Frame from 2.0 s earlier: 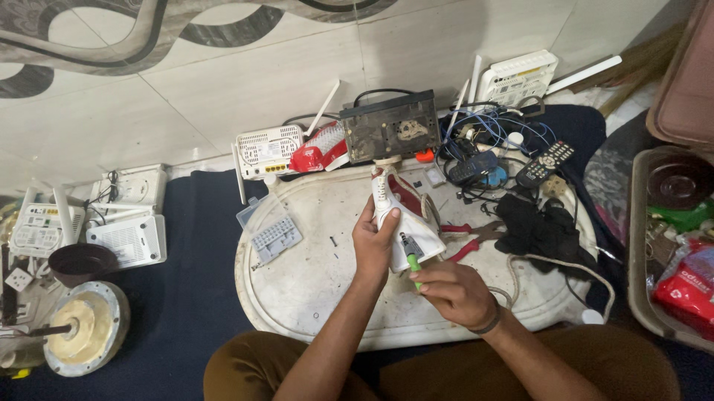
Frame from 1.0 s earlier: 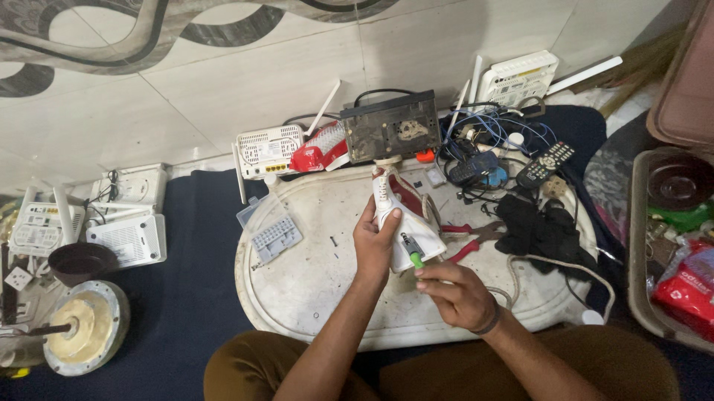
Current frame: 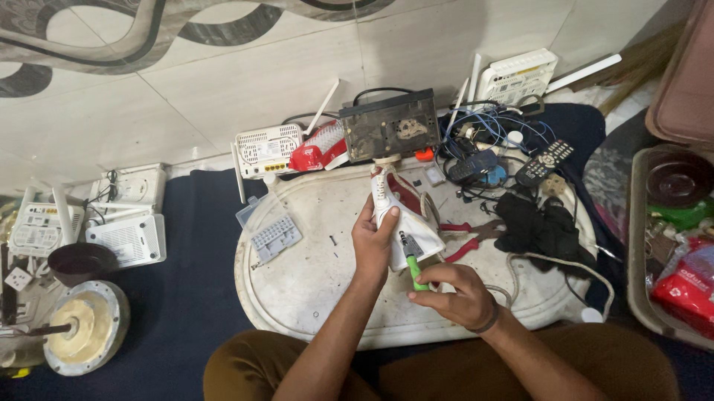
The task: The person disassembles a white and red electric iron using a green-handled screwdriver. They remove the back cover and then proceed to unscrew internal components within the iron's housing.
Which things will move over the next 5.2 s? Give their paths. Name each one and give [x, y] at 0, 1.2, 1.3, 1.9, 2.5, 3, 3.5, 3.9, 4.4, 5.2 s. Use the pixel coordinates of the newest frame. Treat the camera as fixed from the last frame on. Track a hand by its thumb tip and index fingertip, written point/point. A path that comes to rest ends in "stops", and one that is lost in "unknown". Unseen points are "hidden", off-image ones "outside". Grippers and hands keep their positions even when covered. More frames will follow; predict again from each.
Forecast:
right hand: [415, 297]/[414, 296] [429, 286]/[422, 288] [431, 286]/[420, 288] [422, 289]/[418, 289] [424, 291]/[420, 292] [423, 291]/[416, 291] [418, 294]/[415, 293] [415, 296]/[411, 298] [420, 288]/[415, 292] [420, 290]/[416, 290]

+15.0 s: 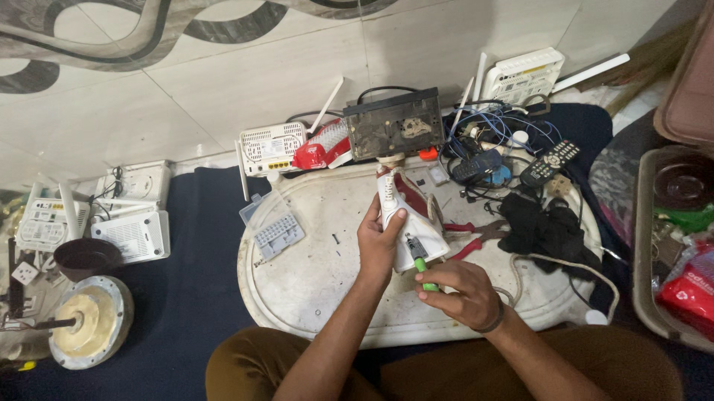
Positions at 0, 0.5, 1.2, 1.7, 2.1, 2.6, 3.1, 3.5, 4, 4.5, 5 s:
green-handled screwdriver: [421, 265] [421, 265] [421, 268] [423, 268] [436, 260] [472, 220] [471, 206] [480, 211] [478, 216] [482, 207] [481, 207]
left hand: [404, 211]/[389, 187] [403, 211]/[391, 188] [403, 212]/[389, 187] [403, 212]/[389, 188] [406, 220]/[387, 192] [410, 228]/[379, 192] stops
right hand: [418, 294]/[423, 292] [418, 294]/[424, 291] [419, 296]/[422, 293] [421, 295]/[429, 296] [437, 281]/[446, 283] [472, 231]/[491, 226] [475, 209]/[487, 199] [482, 211]/[487, 199] [467, 216]/[476, 199] [469, 206]/[485, 191] [468, 205]/[478, 198]

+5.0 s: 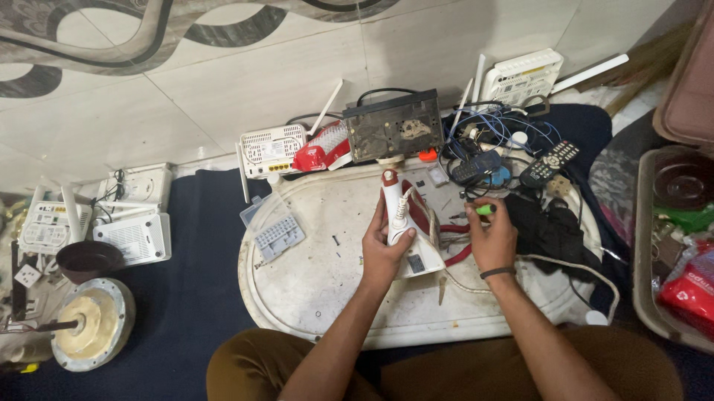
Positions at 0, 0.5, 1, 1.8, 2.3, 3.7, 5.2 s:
green-handled screwdriver: [482, 209] [484, 212] [485, 211] [484, 208] [471, 212] [414, 276] [449, 282]
white iron back cover: [416, 257] [416, 257] [416, 258] [418, 257] [415, 256] [393, 273] [424, 257]
left hand: [412, 232]/[381, 194] [412, 232]/[381, 194] [412, 232]/[381, 195] [413, 233]/[381, 193] [408, 231]/[382, 195] [355, 208]/[375, 187] [386, 225]/[372, 200]
right hand: [469, 208]/[479, 201] [471, 210]/[481, 213] [472, 209]/[479, 207] [473, 206]/[479, 201] [460, 216]/[463, 204] [405, 288]/[405, 247] [418, 287]/[434, 227]

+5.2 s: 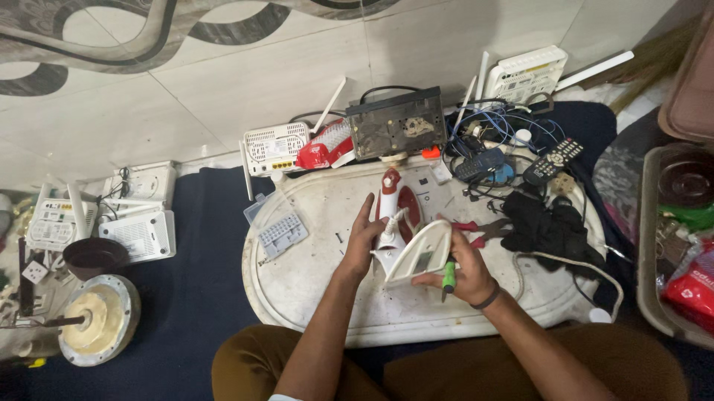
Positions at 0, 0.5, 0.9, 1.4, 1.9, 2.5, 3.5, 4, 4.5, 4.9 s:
white and red electric iron: [395, 219] [391, 215] [385, 212] [386, 210] [387, 207] [396, 213] [404, 227] [413, 222] [400, 224] [403, 223]
green-handled screwdriver: [448, 278] [415, 314] [399, 296] [388, 306] [385, 313] [386, 319] [478, 276] [472, 217] [450, 232] [441, 211]
white iron back cover: [422, 254] [389, 288] [383, 276] [368, 288] [345, 271] [320, 281] stops
left hand: [386, 222]/[372, 197] [365, 206]/[361, 180] [347, 200]/[356, 178] [351, 203]/[353, 178] [353, 203]/[355, 175] [368, 208]/[360, 184] [395, 204]/[395, 182] [399, 208]/[395, 178] [385, 201]/[385, 176] [389, 200]/[390, 177]
right hand: [417, 284]/[434, 223] [407, 307]/[396, 291] [407, 291]/[396, 280] [392, 311]/[369, 283] [389, 315]/[362, 287] [389, 311]/[367, 303] [460, 262]/[451, 240] [442, 210]/[437, 208] [414, 237]/[422, 227] [419, 233]/[423, 213]

